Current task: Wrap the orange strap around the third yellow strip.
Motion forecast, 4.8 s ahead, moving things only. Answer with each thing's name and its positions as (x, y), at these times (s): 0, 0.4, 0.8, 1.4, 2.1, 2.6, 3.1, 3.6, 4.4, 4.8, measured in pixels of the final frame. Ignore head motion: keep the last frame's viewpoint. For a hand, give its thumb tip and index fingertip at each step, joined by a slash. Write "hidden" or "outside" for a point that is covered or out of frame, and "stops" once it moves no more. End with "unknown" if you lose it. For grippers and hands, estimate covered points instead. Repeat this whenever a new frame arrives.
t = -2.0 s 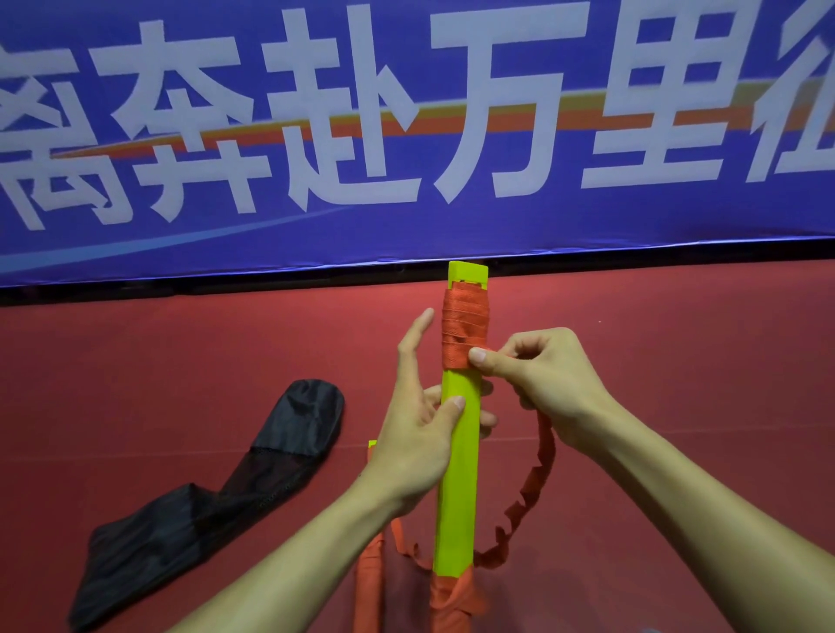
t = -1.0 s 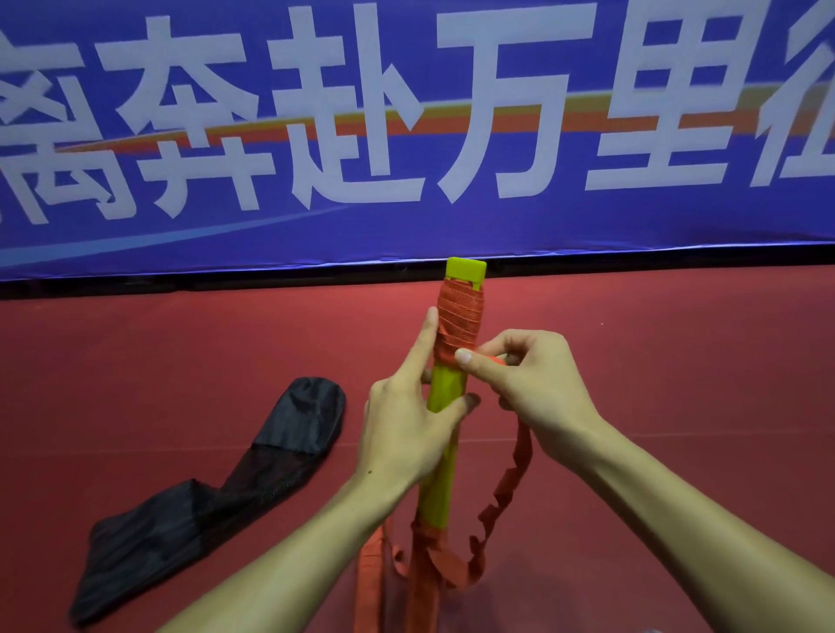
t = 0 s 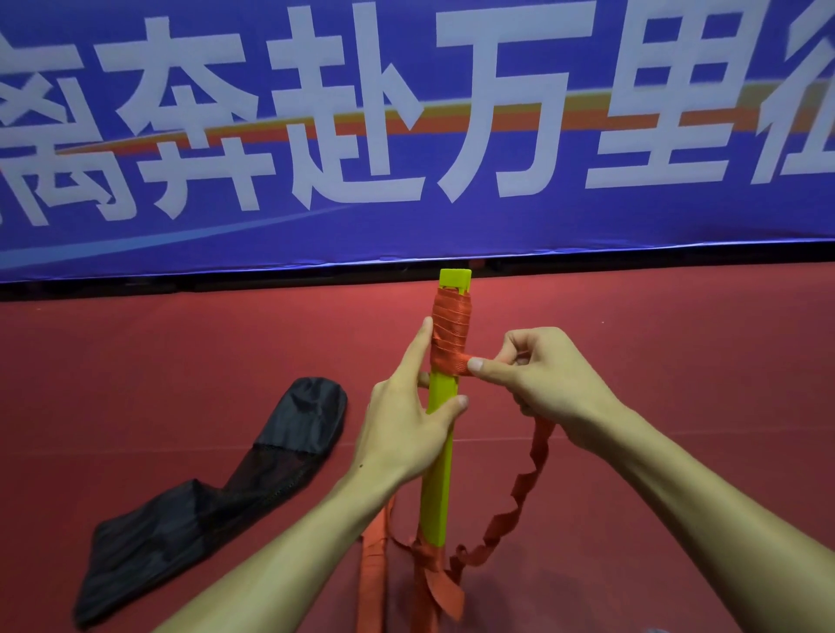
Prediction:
bundle of yellow strips: (440, 446) (469, 442) (453, 440) (466, 437) (442, 441) (451, 445) (481, 447) (460, 448) (440, 449) (443, 449)
orange strap: (467, 365) (476, 360) (489, 364) (491, 360) (474, 363) (479, 369) (495, 367) (483, 370) (470, 375) (475, 377)
left hand: (467, 395)/(429, 307) (468, 394)/(455, 326) (447, 390)/(449, 341) (465, 383)/(445, 301) (468, 396)/(422, 308) (466, 399)/(437, 316) (473, 406)/(461, 333) (502, 416)/(451, 299) (469, 404)/(426, 304) (469, 404)/(437, 308)
right hand: (464, 360)/(506, 376) (471, 351)/(513, 382) (505, 354)/(480, 359) (483, 356)/(516, 374) (475, 367)/(482, 371) (481, 362)/(513, 383) (478, 358)/(503, 382) (464, 361)/(481, 388) (478, 366)/(481, 380) (479, 372)/(484, 389)

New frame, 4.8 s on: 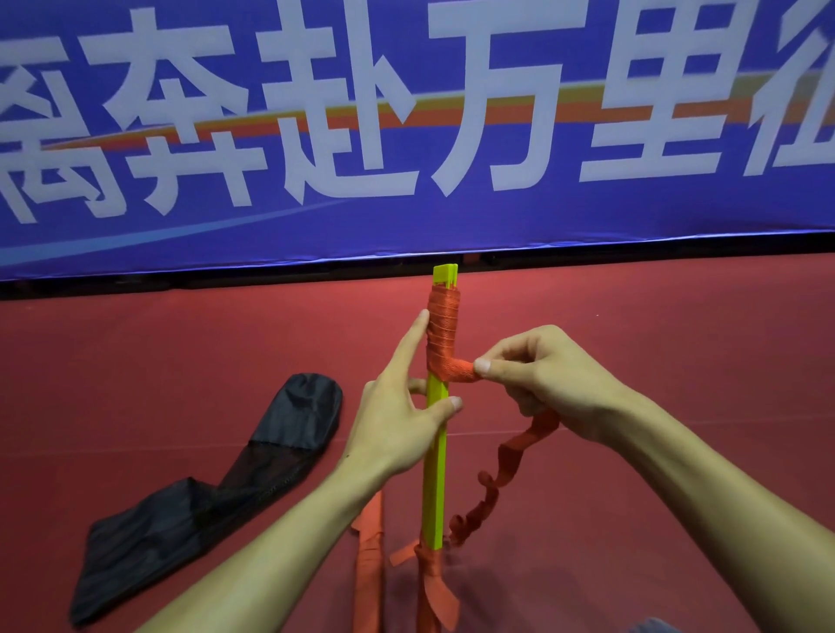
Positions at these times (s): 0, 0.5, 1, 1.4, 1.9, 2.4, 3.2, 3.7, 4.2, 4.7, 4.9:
bundle of yellow strips: (436, 444) (465, 444) (455, 441) (437, 442) (432, 447) (427, 447) (432, 448) (442, 446) (441, 440) (435, 441) (443, 443)
left hand: (462, 399)/(428, 302) (467, 400)/(452, 323) (464, 364)/(460, 337) (443, 358)/(440, 335) (438, 365)/(439, 341) (431, 361)/(433, 338) (441, 368)/(419, 315) (463, 378)/(421, 300) (460, 399)/(414, 299) (445, 404)/(424, 307) (441, 410)/(418, 315)
right hand: (471, 366)/(476, 383) (467, 358)/(484, 376) (453, 365)/(476, 385) (477, 374)/(486, 367) (469, 389)/(489, 371) (482, 372)/(472, 375) (462, 373)/(480, 387) (452, 363)/(458, 375) (457, 358)/(463, 366) (475, 361)/(475, 371) (477, 364)/(469, 370)

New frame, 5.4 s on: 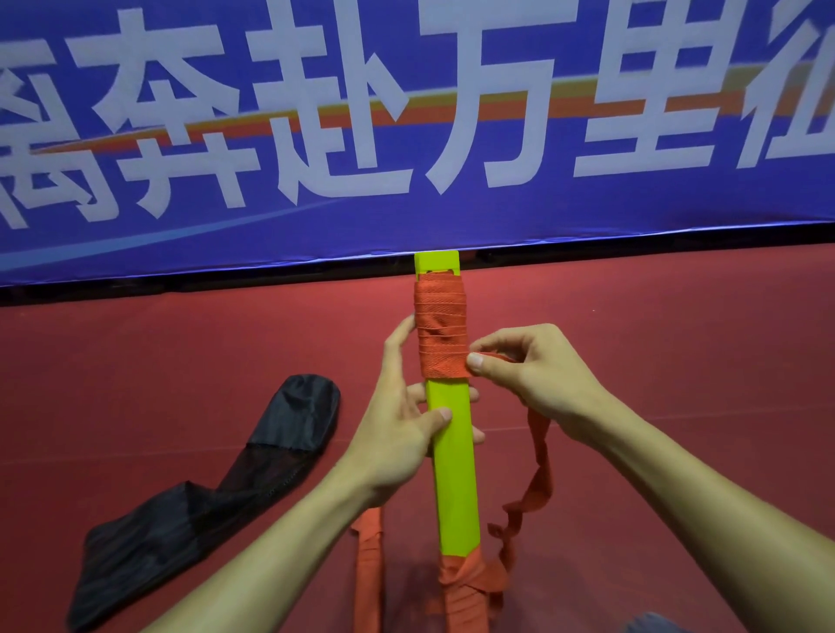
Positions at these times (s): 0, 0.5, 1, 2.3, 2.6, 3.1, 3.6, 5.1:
bundle of yellow strips: (453, 439) (441, 440) (428, 444) (444, 438) (448, 439) (434, 447) (429, 450) (441, 450)
orange strap: (474, 363) (461, 365) (455, 371) (464, 362) (456, 366) (458, 369) (460, 381) (459, 376)
left hand: (446, 412)/(429, 318) (474, 405)/(411, 294) (449, 401)/(398, 306) (476, 402)/(403, 287) (463, 394)/(392, 294) (447, 403)/(401, 312) (445, 406)/(408, 311) (449, 415)/(418, 316)
right hand: (466, 358)/(463, 359) (442, 364)/(456, 381) (472, 359)/(460, 370) (448, 357)/(459, 373) (437, 363)/(448, 380) (474, 367)/(467, 365) (471, 378)/(479, 387) (456, 373)/(476, 387)

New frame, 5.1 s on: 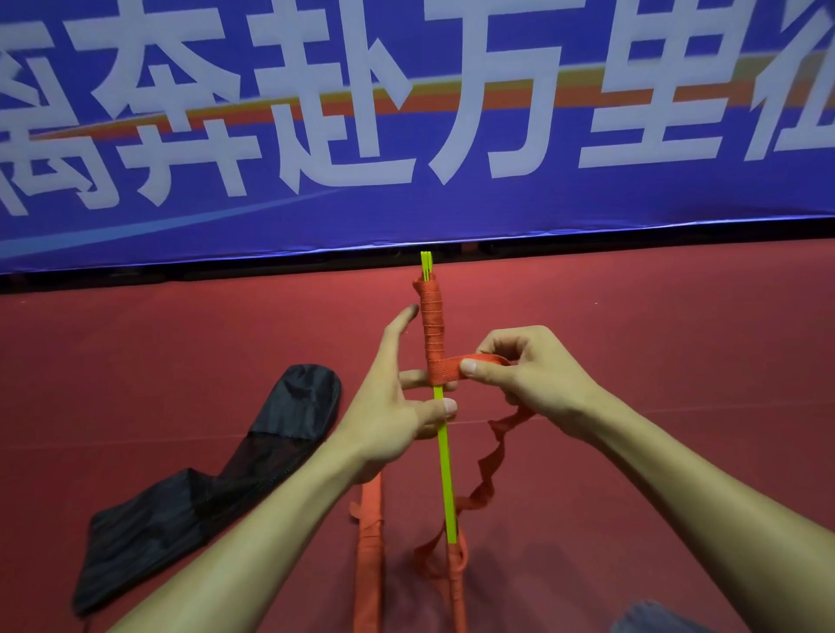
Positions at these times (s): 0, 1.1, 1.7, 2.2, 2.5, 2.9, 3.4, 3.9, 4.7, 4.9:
bundle of yellow strips: (444, 439) (446, 433) (428, 436) (464, 433) (454, 431) (432, 430) (429, 434) (446, 430) (449, 425) (444, 429)
orange strap: (462, 365) (464, 360) (455, 363) (475, 362) (476, 362) (461, 361) (458, 361) (462, 362) (476, 353) (474, 356)
left hand: (452, 404)/(421, 305) (478, 388)/(422, 275) (444, 386)/(411, 294) (458, 392)/(443, 309) (463, 385)/(429, 281) (470, 385)/(412, 282) (454, 388)/(398, 289) (457, 395)/(432, 298) (457, 385)/(429, 281) (489, 402)/(430, 279)
right hand: (459, 362)/(479, 377) (451, 353)/(463, 370) (457, 359)/(473, 374) (464, 357)/(471, 363) (462, 356)/(473, 373) (451, 353)/(462, 361) (467, 353)/(465, 365) (459, 356)/(479, 379) (464, 348)/(462, 354) (455, 352)/(463, 369)

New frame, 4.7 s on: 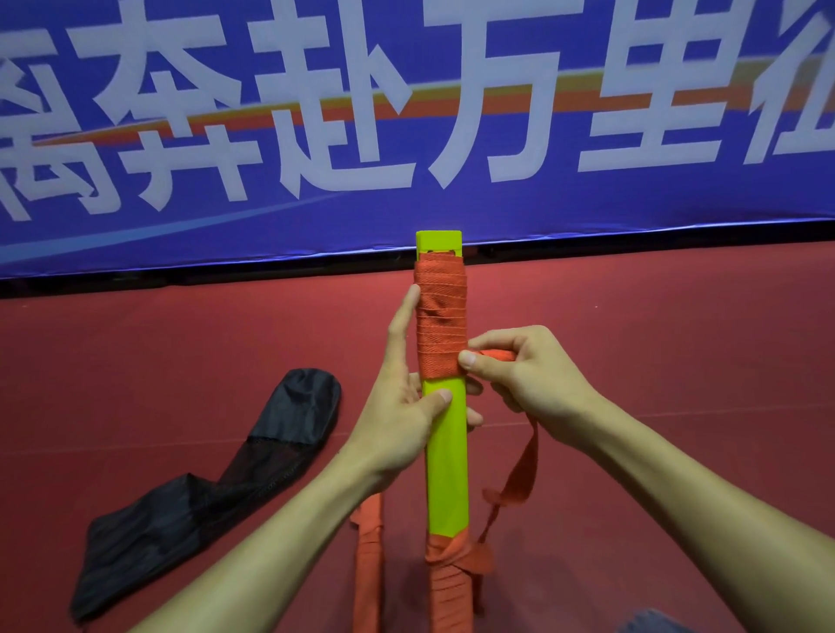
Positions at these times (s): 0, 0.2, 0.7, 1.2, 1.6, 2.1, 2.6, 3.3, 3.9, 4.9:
bundle of yellow strips: (446, 431) (441, 435) (424, 435) (418, 437) (416, 440) (411, 438) (427, 436) (448, 427) (451, 427) (464, 433)
orange strap: (474, 359) (471, 362) (458, 361) (455, 367) (459, 374) (452, 373) (454, 367) (473, 360) (465, 362) (469, 370)
left hand: (454, 391)/(425, 287) (486, 408)/(427, 285) (458, 396)/(399, 287) (449, 396)/(390, 290) (446, 400)/(391, 294) (442, 395)/(392, 293) (440, 387)/(410, 307) (449, 381)/(431, 309) (480, 398)/(415, 290) (453, 404)/(446, 339)
right hand: (461, 353)/(459, 360) (452, 358)/(461, 374) (462, 366)/(470, 359) (464, 365)/(475, 374) (488, 372)/(470, 370) (455, 374)/(476, 389) (463, 362)/(464, 376) (466, 353)/(454, 352) (446, 356)/(464, 375) (461, 367)/(464, 364)

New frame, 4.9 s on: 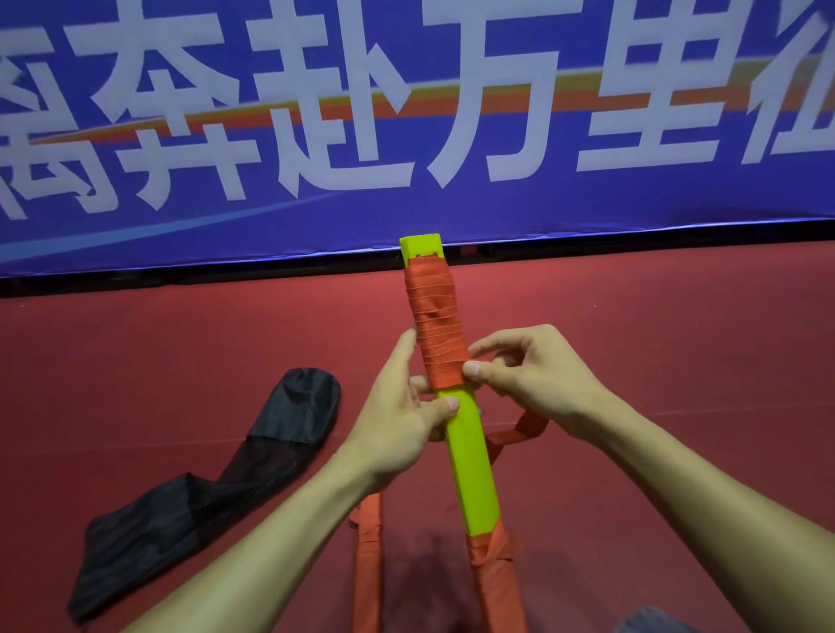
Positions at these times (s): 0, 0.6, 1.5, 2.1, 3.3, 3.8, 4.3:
bundle of yellow strips: (465, 432) (459, 428) (442, 433) (459, 428) (443, 433) (463, 429) (459, 425)
left hand: (454, 403)/(446, 339) (462, 391)/(443, 288) (442, 409)/(422, 313) (450, 408)/(440, 317) (440, 405)/(420, 316) (448, 408)/(445, 323) (492, 416)/(440, 294)
right hand: (461, 366)/(465, 363) (467, 353)/(473, 376) (452, 363)/(467, 377) (467, 358)/(458, 374) (461, 359)/(476, 386) (466, 357)/(480, 379) (453, 357)/(473, 386)

